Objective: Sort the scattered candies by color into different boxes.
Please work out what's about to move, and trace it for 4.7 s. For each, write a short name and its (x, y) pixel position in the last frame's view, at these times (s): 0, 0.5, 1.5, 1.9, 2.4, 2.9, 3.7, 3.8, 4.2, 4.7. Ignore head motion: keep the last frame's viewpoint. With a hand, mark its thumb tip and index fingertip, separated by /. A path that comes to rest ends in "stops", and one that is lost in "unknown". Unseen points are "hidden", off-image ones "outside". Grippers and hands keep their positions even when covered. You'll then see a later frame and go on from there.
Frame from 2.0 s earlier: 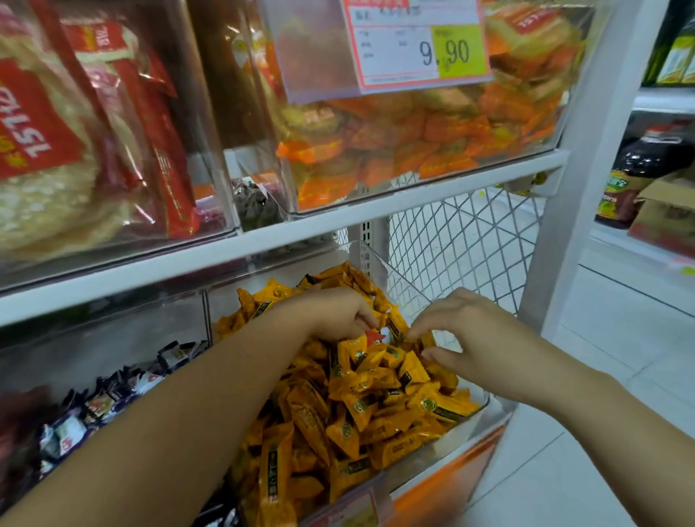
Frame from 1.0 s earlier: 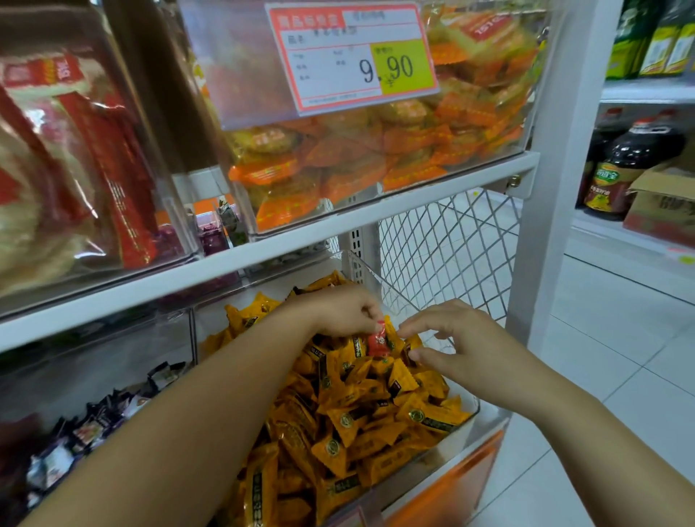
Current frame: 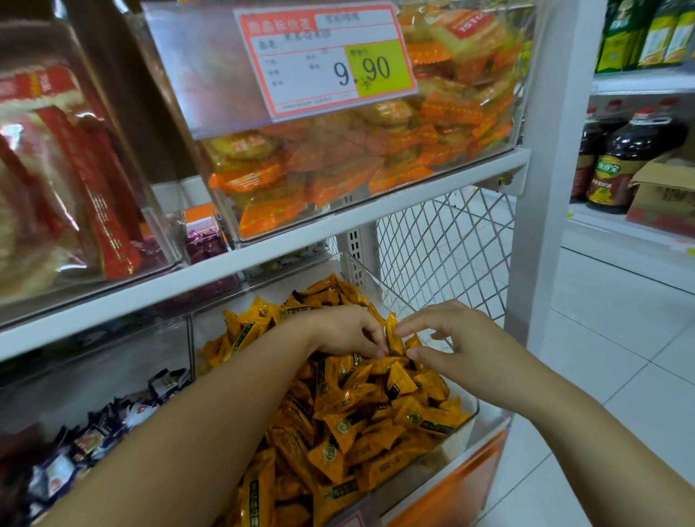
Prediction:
red wrapped candy: (370, 343) (375, 340) (354, 337) (343, 336) (34, 525) hidden hidden hidden hidden hidden
left hand: (385, 353)/(391, 356) (383, 333)/(387, 332) (386, 352)/(390, 352) (352, 315)/(352, 314) (56, 470)/(49, 487) outside (183, 430)/(206, 405) (215, 400)/(234, 382) (312, 329)/(327, 313) (363, 338)/(368, 344)
right hand: (400, 349)/(385, 335) (399, 348)/(388, 336) (400, 350)/(387, 336) (389, 342)/(375, 333) (171, 507)/(159, 480) (150, 512)/(154, 473) (296, 467)/(276, 437) (338, 445)/(318, 414) (377, 346)/(363, 325) (413, 320)/(399, 303)

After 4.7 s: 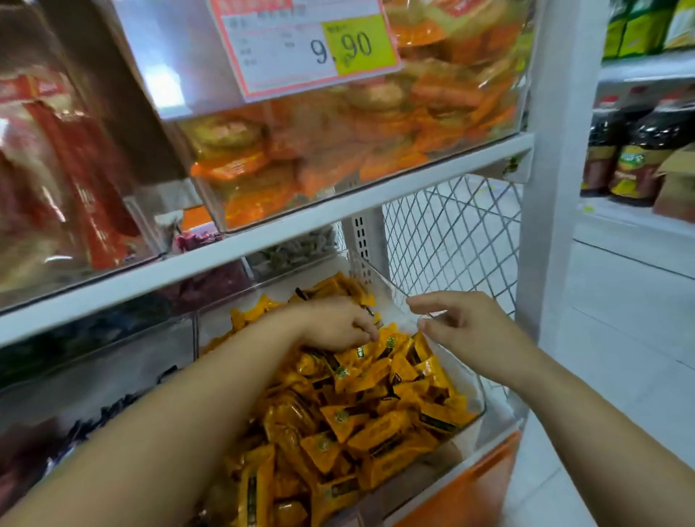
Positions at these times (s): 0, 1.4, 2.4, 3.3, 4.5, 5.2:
left hand: (366, 335)/(372, 342) (374, 311)/(376, 325) (339, 287)/(353, 278) (329, 347)/(344, 335) (263, 363)/(290, 350) (336, 304)/(346, 277)
right hand: (417, 316)/(403, 299) (413, 319)/(397, 296) (392, 295)/(383, 278) (394, 295)/(383, 276) (394, 290)/(383, 274) (391, 287)/(382, 271)

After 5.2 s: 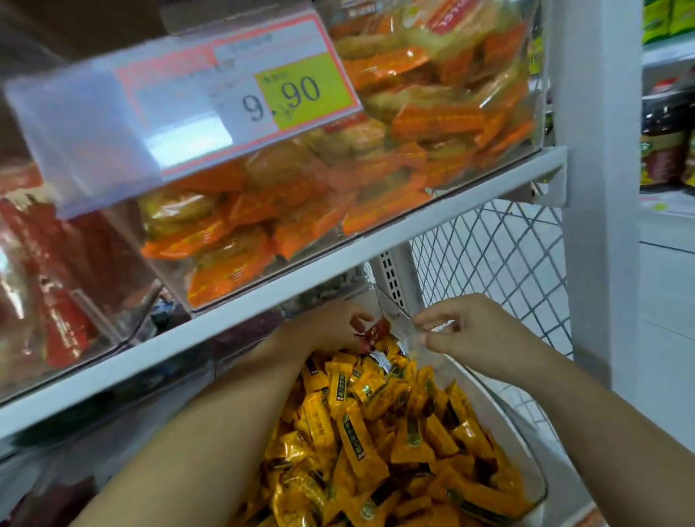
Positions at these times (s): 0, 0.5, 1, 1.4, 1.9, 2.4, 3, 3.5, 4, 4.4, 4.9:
small bunch of red wrapped candies: (372, 334) (371, 332) (377, 336) (379, 342) (375, 330) (265, 375) outside hidden hidden hidden hidden
left hand: (363, 346)/(373, 314) (349, 317)/(362, 298) (374, 339)/(381, 315) (382, 363)/(391, 322) (386, 350)/(390, 319) (297, 390)/(289, 333) outside outside (291, 380)/(309, 361) (365, 336)/(368, 321) (382, 363)/(380, 348)
right hand: (417, 329)/(406, 311) (413, 328)/(403, 310) (415, 329)/(403, 311) (415, 330)/(403, 312) (414, 328)/(403, 311) (344, 394)/(330, 373) outside/(134, 523) outside (408, 387)/(384, 375) (453, 347)/(435, 337) (442, 348)/(427, 338)

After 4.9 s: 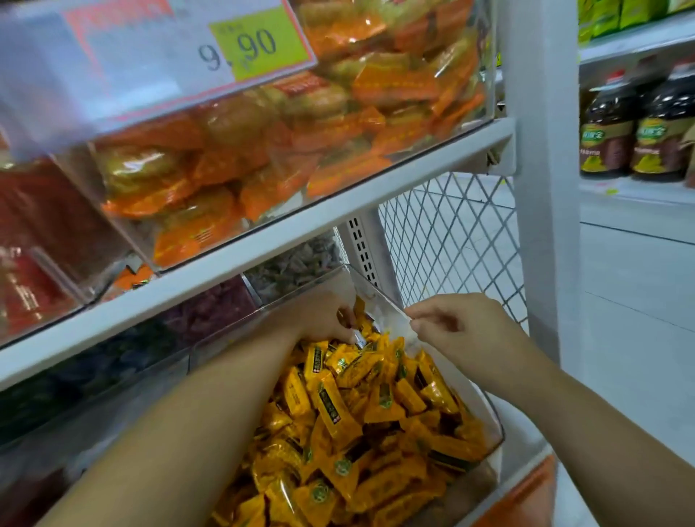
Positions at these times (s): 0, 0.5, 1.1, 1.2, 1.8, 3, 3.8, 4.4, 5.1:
blue and white wrapped candy: (357, 339) (357, 339) (357, 339) (357, 339) (368, 329) outside hidden hidden hidden
left hand: (357, 340)/(355, 326) (368, 336)/(361, 327) (375, 325)/(370, 309) (376, 327)/(371, 310) (361, 325)/(360, 321) (78, 488)/(103, 456) (192, 416)/(196, 392) stops
right hand: (412, 317)/(397, 309) (415, 315)/(399, 307) (412, 315)/(398, 307) (412, 316)/(399, 306) (414, 315)/(398, 307) (204, 477)/(189, 452) (321, 380)/(308, 337) (279, 411)/(271, 387) (295, 364)/(282, 348)

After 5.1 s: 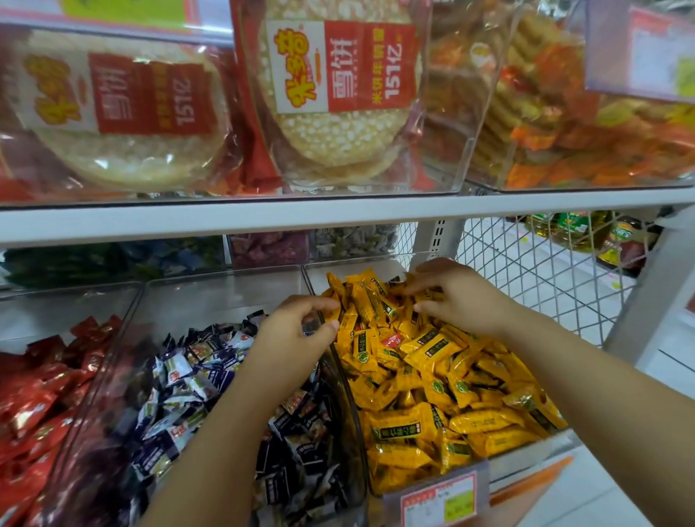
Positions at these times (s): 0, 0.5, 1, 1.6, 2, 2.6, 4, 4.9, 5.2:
red wrapped candy: (393, 340) (390, 327) (229, 336) hidden hidden hidden hidden hidden hidden
left hand: (337, 316)/(345, 299) (335, 316)/(344, 300) (94, 287)/(115, 265) (41, 299)/(65, 282) (301, 307)/(314, 296) (333, 315)/(342, 299) stops
right hand: (409, 311)/(395, 295) (395, 309)/(397, 315) (242, 326)/(240, 329) (174, 337)/(146, 323) (399, 299)/(384, 294) (363, 350)/(359, 316) (385, 324)/(386, 294) (395, 301)/(385, 292) (391, 302)/(385, 297)

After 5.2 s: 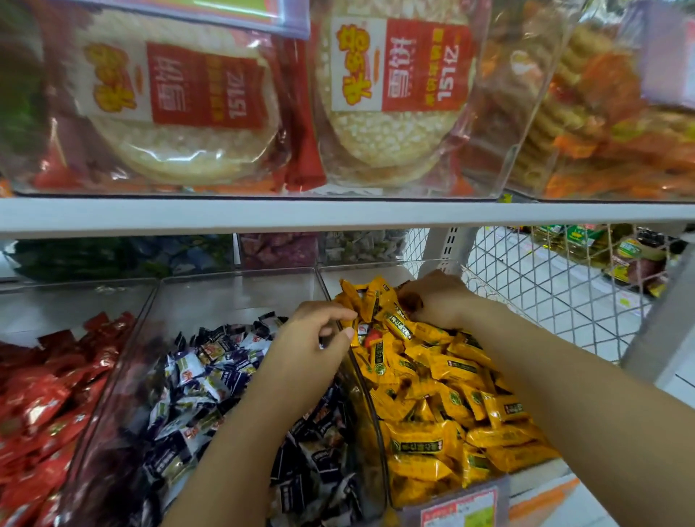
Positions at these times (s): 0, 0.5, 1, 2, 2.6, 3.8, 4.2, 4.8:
red wrapped candy: hidden (391, 301) (309, 302) (260, 323) hidden hidden hidden hidden
red wrapped candy: (372, 337) (372, 337) (350, 333) (290, 321) hidden hidden hidden hidden
purple and white wrapped candy: (363, 331) (363, 331) (363, 331) (363, 331) (363, 331) (363, 331) (366, 334) (395, 317)
left hand: (350, 324)/(362, 308) (339, 323)/(352, 303) (314, 302)/(319, 289) (266, 328)/(273, 315) (81, 348)/(76, 306) (334, 315)/(343, 300) (336, 319)/(344, 302) (315, 313)/(328, 300)
right hand: (405, 309)/(398, 304) (393, 304)/(395, 294) (362, 331)/(373, 322) (300, 335)/(296, 316) (323, 358)/(316, 334) (365, 338)/(357, 317) (371, 333)/(359, 326) (400, 297)/(392, 288)

